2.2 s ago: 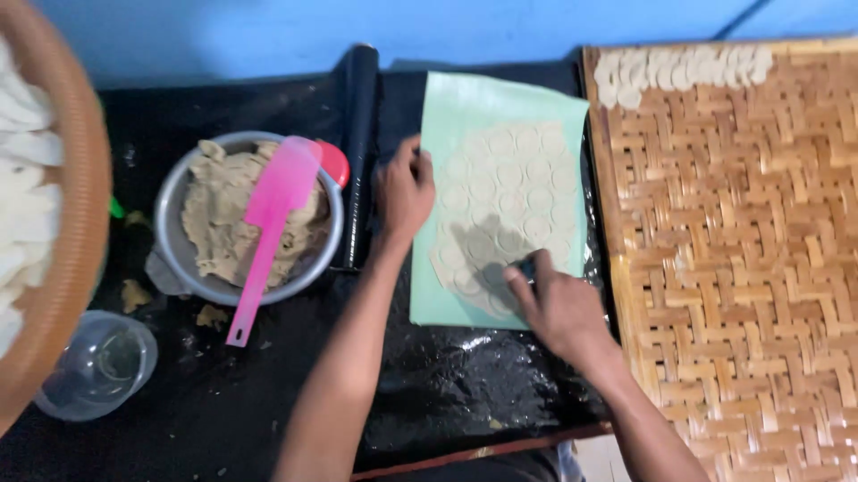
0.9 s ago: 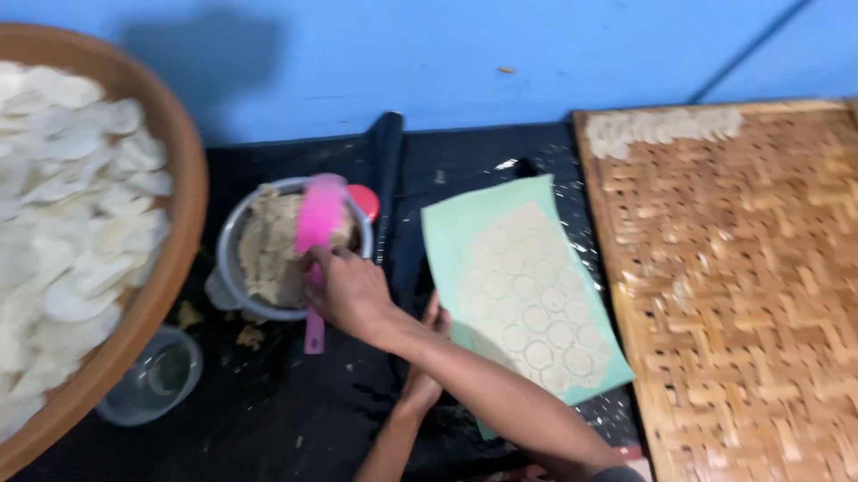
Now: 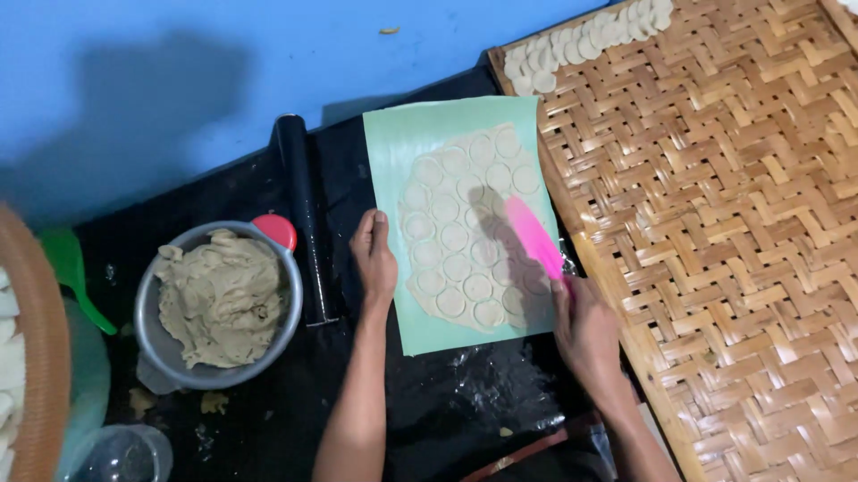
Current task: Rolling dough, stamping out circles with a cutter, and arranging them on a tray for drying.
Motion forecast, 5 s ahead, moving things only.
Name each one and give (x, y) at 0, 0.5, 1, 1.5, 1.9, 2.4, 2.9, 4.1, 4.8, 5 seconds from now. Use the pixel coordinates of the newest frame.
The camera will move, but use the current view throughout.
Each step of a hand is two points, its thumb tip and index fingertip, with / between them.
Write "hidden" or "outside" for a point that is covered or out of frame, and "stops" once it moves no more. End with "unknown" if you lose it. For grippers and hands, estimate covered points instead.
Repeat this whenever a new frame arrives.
pink spatula: (542, 249) (483, 228) (479, 231) (467, 235) (484, 215) (576, 148) (584, 115) (516, 218) (526, 227) (525, 225)
green mat with stamped dough sheet: (463, 224) (468, 234) (468, 232) (470, 236) (463, 241) (477, 236) (474, 234) (464, 232) stops
dough circle: (417, 197) (417, 197) (417, 197) (419, 208) (442, 178) (546, 102) (553, 76) (542, 90) stops
left hand: (380, 214)/(391, 225) (379, 215)/(387, 205) (380, 216)/(388, 205) (380, 216)/(391, 206) (381, 216)/(392, 214) (395, 215)/(403, 213) (395, 210)/(402, 211) (389, 210)/(396, 220) stops
right hand: (559, 282)/(561, 276) (499, 257)/(504, 248) (494, 257)/(498, 251) (486, 255)/(483, 260) (502, 236)/(493, 252) (583, 169)/(584, 172) (590, 132)/(591, 136) (528, 250)/(536, 241) (539, 254)/(552, 251) (538, 252)/(549, 248)

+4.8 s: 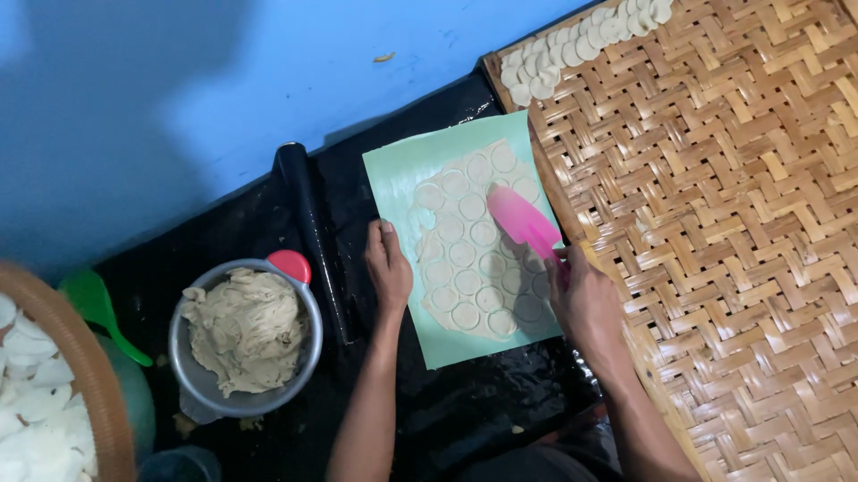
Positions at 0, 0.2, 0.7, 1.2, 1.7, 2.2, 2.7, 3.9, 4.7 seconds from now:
pink spatula: (535, 230) (534, 229) (530, 230) (512, 235) (580, 167) (603, 105) (614, 96) (483, 222) (592, 143)
dough circle: (472, 208) (472, 208) (472, 208) (469, 206) (544, 126) (572, 71) stops
dough circle: (429, 197) (429, 197) (429, 197) (429, 197) (429, 197) (429, 197) (429, 197) (435, 199) (559, 101)
right hand: (549, 263)/(562, 257) (547, 261)/(559, 255) (544, 260)/(555, 259) (531, 262)/(533, 263) (583, 198)/(580, 205) (605, 133)/(612, 138) (612, 140)/(630, 121) (501, 255)/(507, 239) (594, 180)/(596, 176)

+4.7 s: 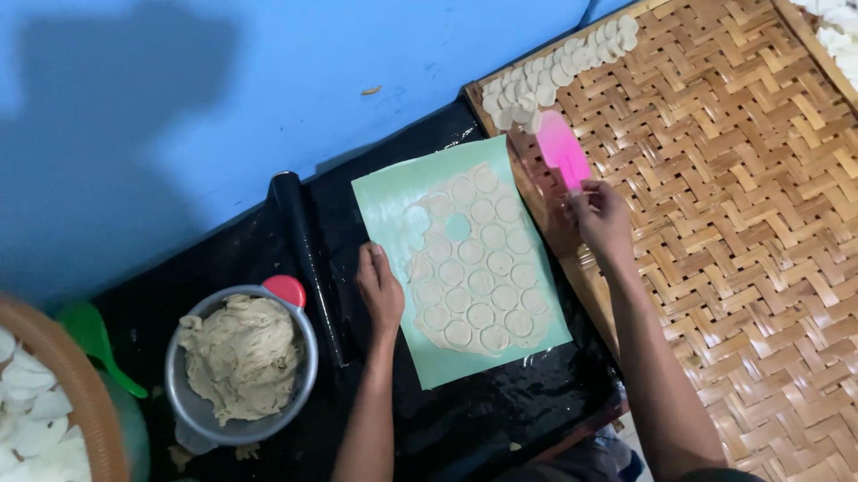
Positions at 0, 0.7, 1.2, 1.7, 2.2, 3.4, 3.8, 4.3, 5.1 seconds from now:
pink spatula: (568, 159) (595, 119) (534, 195) (495, 225) (487, 225) (494, 209) (604, 124) (606, 116) (531, 205)
dough circle: (534, 122) (555, 91) (555, 91) (555, 91) (555, 91) (555, 91) hidden hidden hidden
dough circle: (440, 205) (440, 205) (440, 205) (440, 205) (445, 201) (447, 186) (579, 88) (563, 84) (563, 84)
right hand: (573, 194)/(575, 190) (597, 148)/(607, 142) (548, 229)/(554, 215) (513, 259)/(520, 247) (502, 256)/(510, 245) (515, 239)/(513, 242) (602, 156)/(611, 151) (607, 143)/(617, 139) (538, 238)/(549, 228)

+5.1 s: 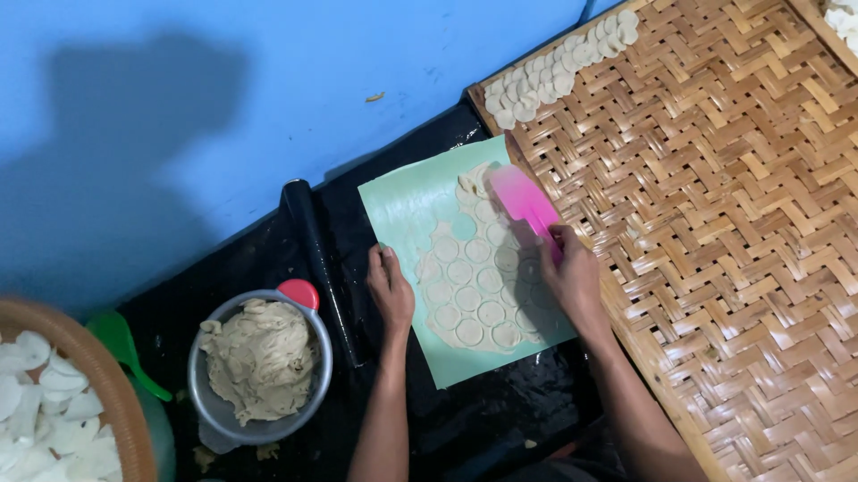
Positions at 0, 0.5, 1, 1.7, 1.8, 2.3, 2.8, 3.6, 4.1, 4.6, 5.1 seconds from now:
pink spatula: (534, 208) (469, 156) (491, 114) (473, 134) (464, 142) (476, 127) (501, 100) (398, 189) (392, 202) (390, 203) (390, 195)
dough scraps: (468, 185) (463, 186) (481, 170) (467, 177) (466, 179) (479, 166) (492, 151) (410, 240) stops
left hand: (388, 251)/(393, 248) (388, 250)/(394, 250) (388, 250)/(394, 249) (388, 250)/(395, 248) (388, 250)/(395, 248) (388, 250)/(395, 249) (388, 249)/(395, 250) (379, 249)/(391, 240) (399, 252)/(394, 243) (388, 249)/(395, 240) (411, 248)/(394, 240)
right hand: (541, 240)/(552, 229) (469, 190)/(483, 184) (490, 163)/(495, 157) (477, 176)/(487, 161) (472, 181)/(481, 162) (485, 172)/(495, 161) (502, 146)/(507, 137) (413, 237)/(413, 223) (418, 238)/(413, 229) (416, 237)/(414, 230) (408, 243)/(416, 232)

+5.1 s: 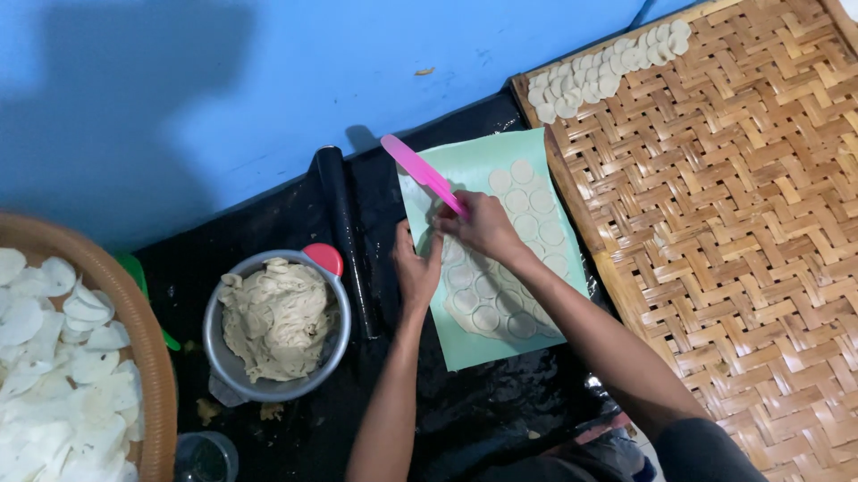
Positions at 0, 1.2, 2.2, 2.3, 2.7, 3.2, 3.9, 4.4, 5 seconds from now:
pink spatula: (426, 175) (494, 195) (527, 254) (523, 253) (517, 259) (566, 223) (656, 109) (653, 126) (576, 231)
dough circle: (475, 237) (475, 237) (475, 237) (475, 237) (471, 237) (529, 191) (629, 76) stops
left hand: (441, 231)/(424, 220) (418, 226)/(419, 221) stops
right hand: (438, 226)/(447, 216) (512, 224)/(519, 216) (544, 289)/(544, 274) (540, 288)/(542, 272) (539, 290)/(541, 279) (584, 256)/(576, 256) (656, 135)/(660, 138) (655, 166)/(664, 153) (585, 264)/(594, 250)

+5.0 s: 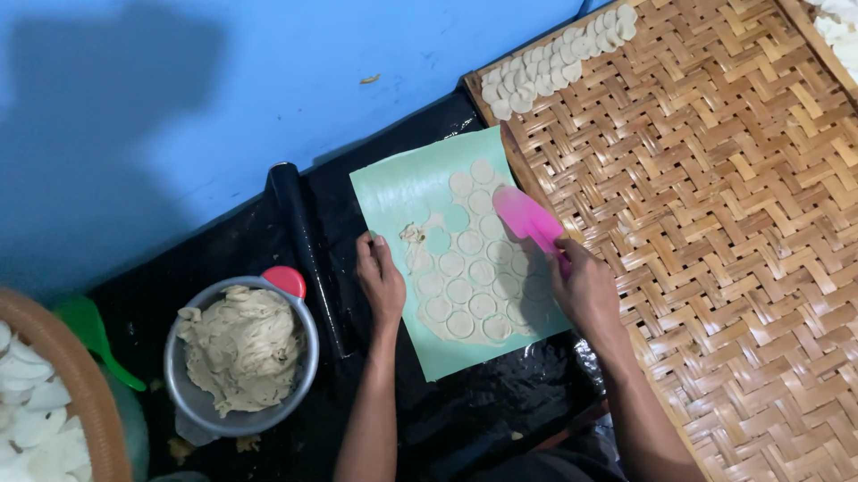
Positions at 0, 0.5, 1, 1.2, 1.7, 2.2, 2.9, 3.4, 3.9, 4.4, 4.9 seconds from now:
pink spatula: (539, 225) (527, 221) (515, 219) (528, 207) (617, 94) (622, 87) (513, 210) (505, 210) (517, 191) (631, 94) (631, 78)
dough circle: (480, 202) (485, 201) (482, 187) (494, 169) (599, 57) (584, 63) (584, 63) (584, 63) (584, 63) hidden hidden
dough circle: (460, 183) (460, 183) (460, 183) (460, 183) (460, 183) (460, 183) (460, 183) (460, 183) (475, 162) (609, 56) (600, 54)
right hand: (550, 257)/(558, 242) (544, 248)/(550, 236) (540, 248)/(531, 247) (550, 238)/(537, 232) (617, 125)/(625, 125) (622, 117)/(637, 107) (530, 243)/(536, 229) (518, 241)/(524, 229) (533, 229)/(533, 217) (628, 126)/(635, 121) (632, 112)/(646, 95)

